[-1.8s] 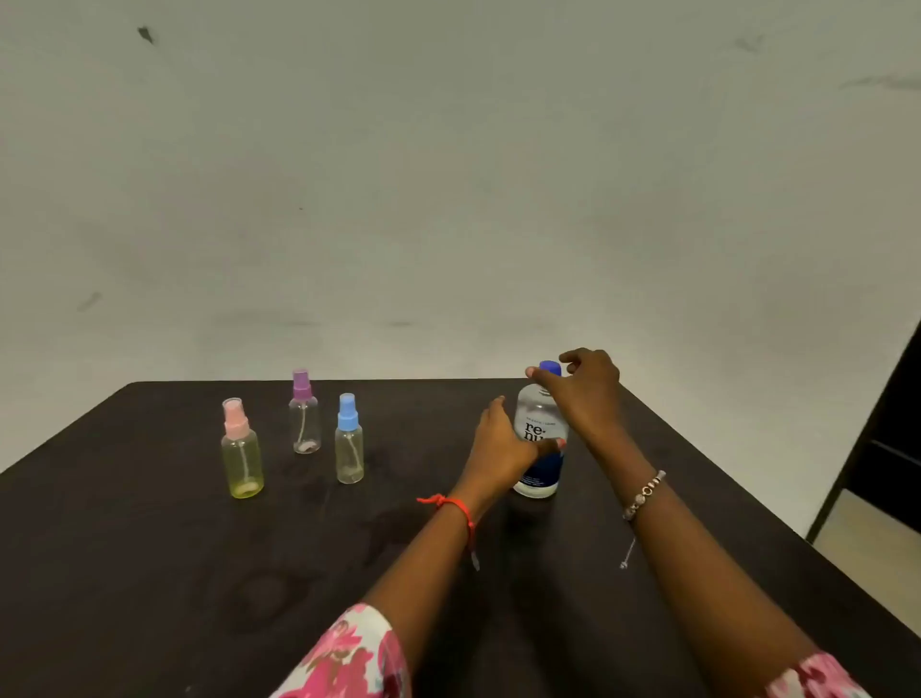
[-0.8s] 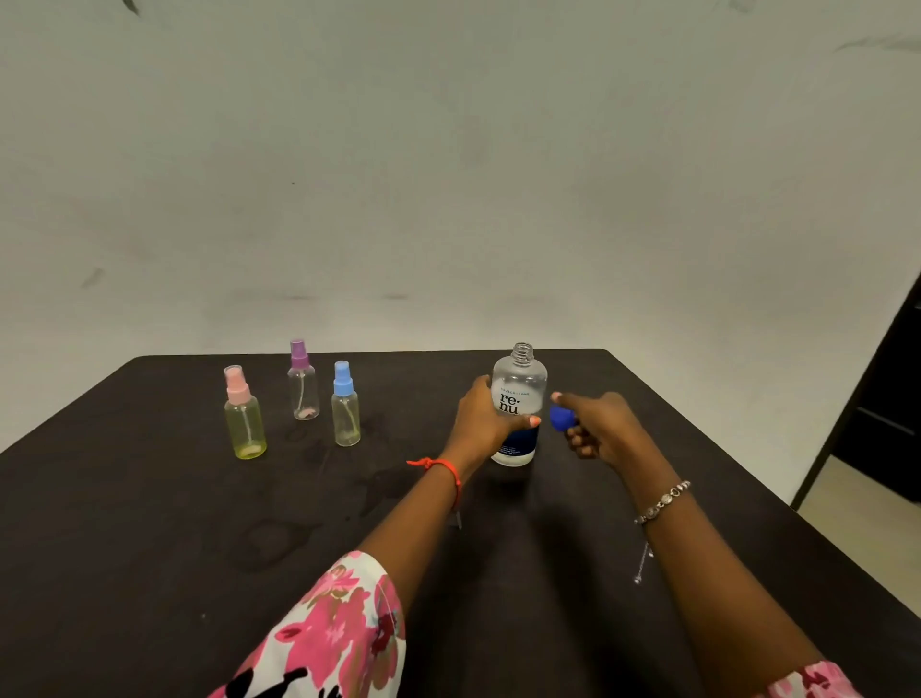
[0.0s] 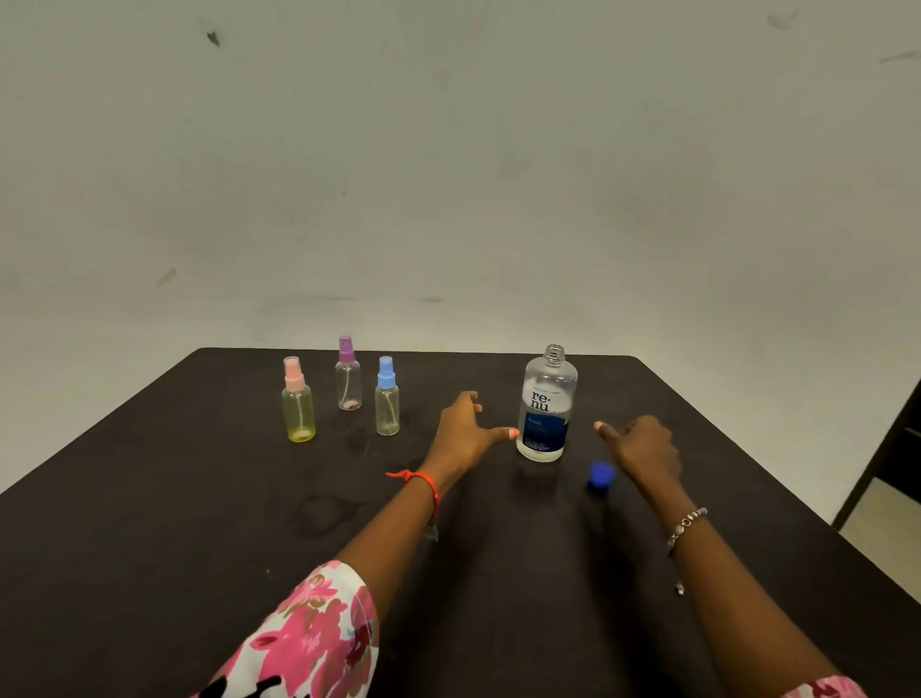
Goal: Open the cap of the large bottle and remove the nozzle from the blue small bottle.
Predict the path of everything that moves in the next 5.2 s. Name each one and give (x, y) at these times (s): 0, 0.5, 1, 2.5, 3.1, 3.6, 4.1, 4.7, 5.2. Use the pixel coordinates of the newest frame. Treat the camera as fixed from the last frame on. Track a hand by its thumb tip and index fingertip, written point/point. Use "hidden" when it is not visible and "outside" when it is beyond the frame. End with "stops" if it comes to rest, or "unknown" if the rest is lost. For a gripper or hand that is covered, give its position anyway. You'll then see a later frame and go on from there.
small clear bottle (blue spray bottle body): (387, 412) (387, 412) (389, 414) (416, 416) (412, 414) (403, 424) (381, 416) (403, 409) (424, 398)
light blue spray nozzle with tube: (386, 373) (386, 373) (387, 372) (418, 367) (417, 365) (448, 342) (443, 443) (439, 459) (439, 459)
left hand: (516, 430)/(475, 392) (399, 404)/(358, 380) (395, 406)/(385, 390) (424, 408)/(414, 388) (422, 407)/(412, 386) (411, 425)/(406, 405) (388, 411)/(380, 398) (411, 404)/(403, 389) (434, 396)/(424, 377)
right hand: (597, 420)/(618, 449) (429, 353)/(438, 363) (375, 389)/(391, 392) (414, 383)/(423, 357) (413, 376)/(414, 363) (442, 356)/(441, 337) (440, 443)/(440, 440) (480, 425)/(460, 406) (512, 393)/(568, 377)

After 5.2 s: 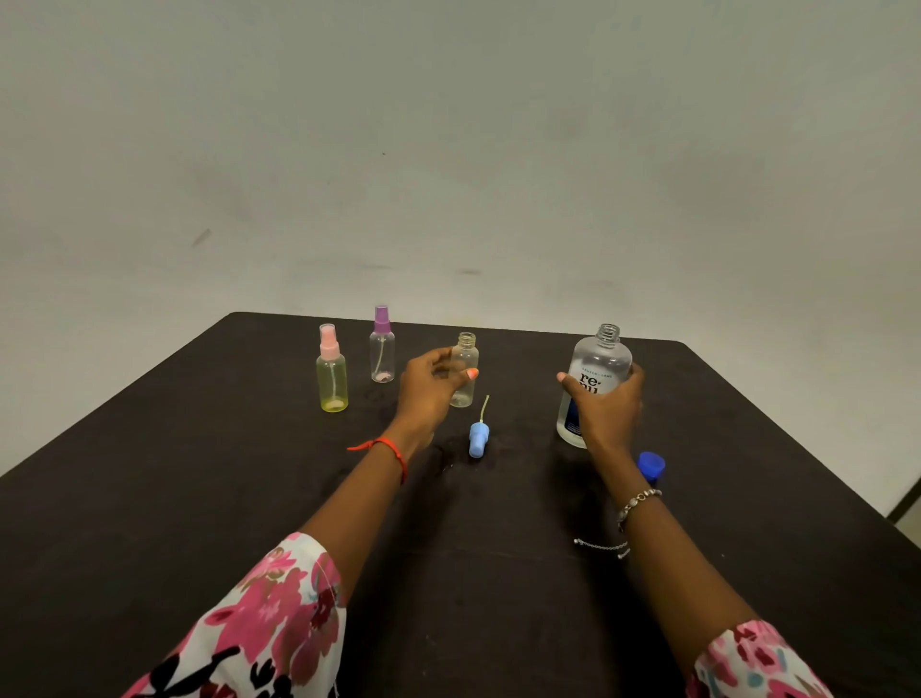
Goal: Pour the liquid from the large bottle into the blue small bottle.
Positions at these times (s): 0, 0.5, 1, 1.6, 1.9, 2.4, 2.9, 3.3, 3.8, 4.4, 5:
large clear bottle with blue label: (594, 387) (574, 364) (569, 343) stops
small clear bottle (blue spray bottle body): (463, 374) (484, 374) (484, 370) (481, 371) (478, 373) (480, 377) stops
left hand: (473, 372)/(464, 352) (497, 372)/(486, 352) (497, 370)/(485, 346) (495, 373)/(479, 346) (493, 375)/(479, 350) stops
right hand: (557, 374)/(617, 360) (536, 370)/(583, 324) (536, 368)/(557, 304) (541, 368)/(547, 301) (543, 366)/(546, 300) (548, 366)/(546, 303) stops

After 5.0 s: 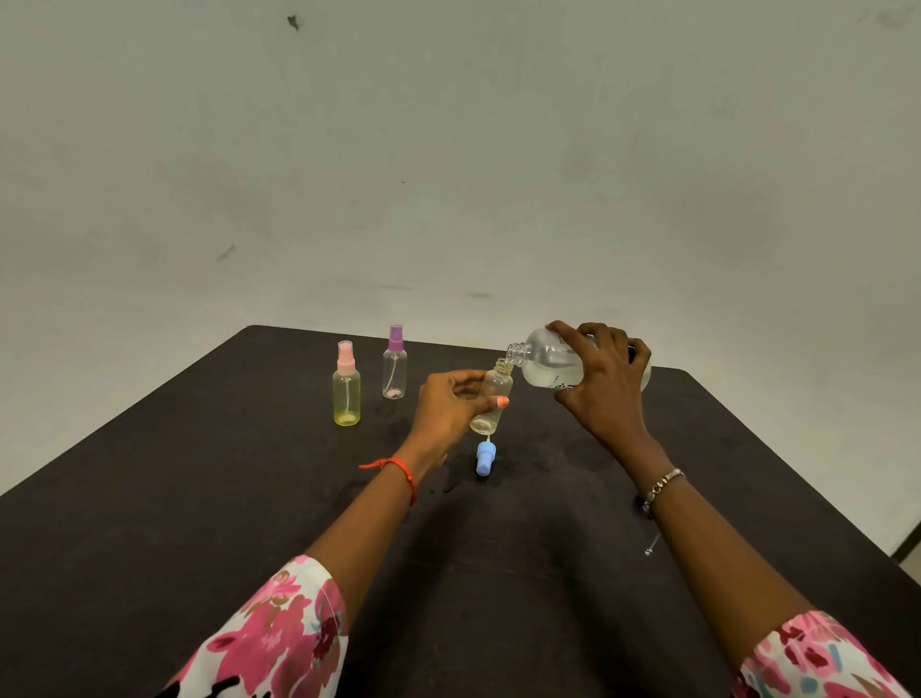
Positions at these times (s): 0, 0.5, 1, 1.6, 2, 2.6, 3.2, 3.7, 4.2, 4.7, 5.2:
large clear bottle with blue label: (577, 361) (583, 362) (590, 360) (594, 356) stops
small clear bottle (blue spray bottle body): (492, 400) (497, 401) (504, 398) stops
left hand: (505, 402)/(490, 376) (511, 404)/(497, 378) (519, 402)/(504, 375) (522, 400)/(507, 374) (524, 398)/(511, 373) (522, 400)/(507, 374) stops
right hand: (558, 385)/(556, 328) (564, 387)/(562, 329) (570, 383)/(570, 326) (574, 382)/(574, 323) (576, 379)/(575, 320) (575, 381)/(573, 320) stops

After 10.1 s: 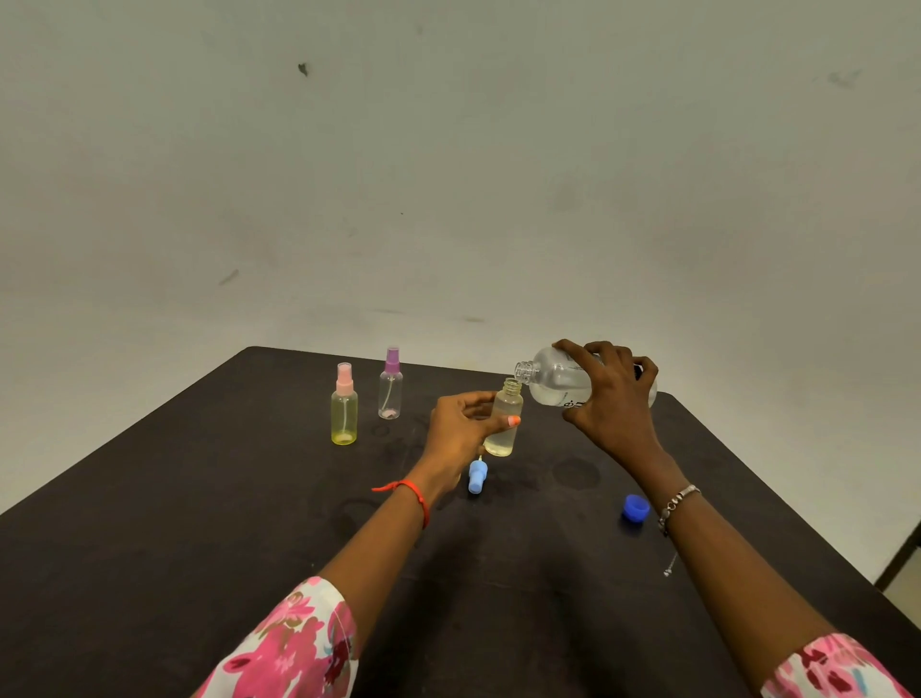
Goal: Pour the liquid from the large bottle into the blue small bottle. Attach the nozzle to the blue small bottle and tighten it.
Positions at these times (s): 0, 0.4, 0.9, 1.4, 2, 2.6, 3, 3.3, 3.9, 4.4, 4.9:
large clear bottle with blue label: (584, 380) (577, 392) (593, 427) (585, 434) stops
small clear bottle (blue spray bottle body): (504, 422) (504, 418) (498, 422) (489, 416) (467, 412) (471, 406) (490, 403) (496, 402) (490, 409) stops
light blue spray nozzle with tube: (476, 476) (476, 476) (476, 476) (476, 476) (477, 479) (557, 323) (553, 280) (529, 310) (503, 362) stops
left hand: (516, 421)/(502, 396) (515, 418)/(502, 395) (508, 422)/(497, 401) (499, 415)/(487, 394) (478, 410)/(464, 389) (480, 406)/(466, 383) (501, 402)/(487, 377) (507, 400)/(494, 375) (503, 409)/(492, 383) stops
right hand: (565, 408)/(562, 346) (548, 418)/(568, 357) (568, 432)/(598, 398) (564, 418)/(624, 374) (486, 485)/(465, 469) (544, 328)/(558, 312) (541, 291)/(554, 274) (517, 322)/(526, 305) (499, 357)/(501, 352) (488, 352)/(508, 375) (501, 366)/(499, 348)

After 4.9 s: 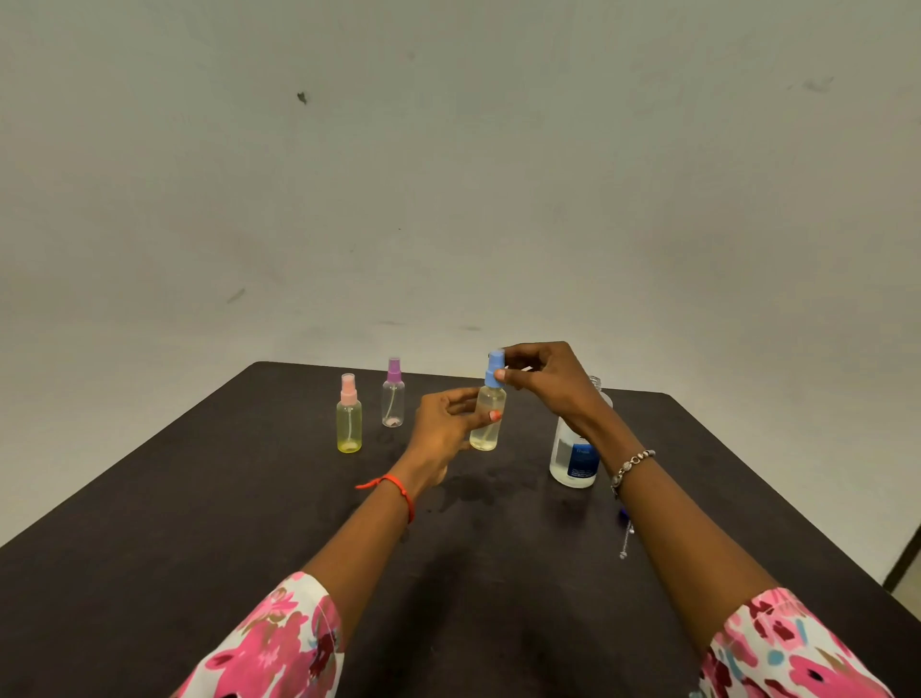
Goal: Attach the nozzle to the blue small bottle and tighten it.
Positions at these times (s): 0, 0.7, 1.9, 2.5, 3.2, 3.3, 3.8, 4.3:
right hand: (496, 371)/(493, 354) (505, 375)/(495, 358) (499, 340)/(504, 380) (479, 363)/(503, 386) (483, 381)/(487, 375) (480, 383)/(492, 384) (476, 378)/(486, 376) (486, 372)/(481, 358)

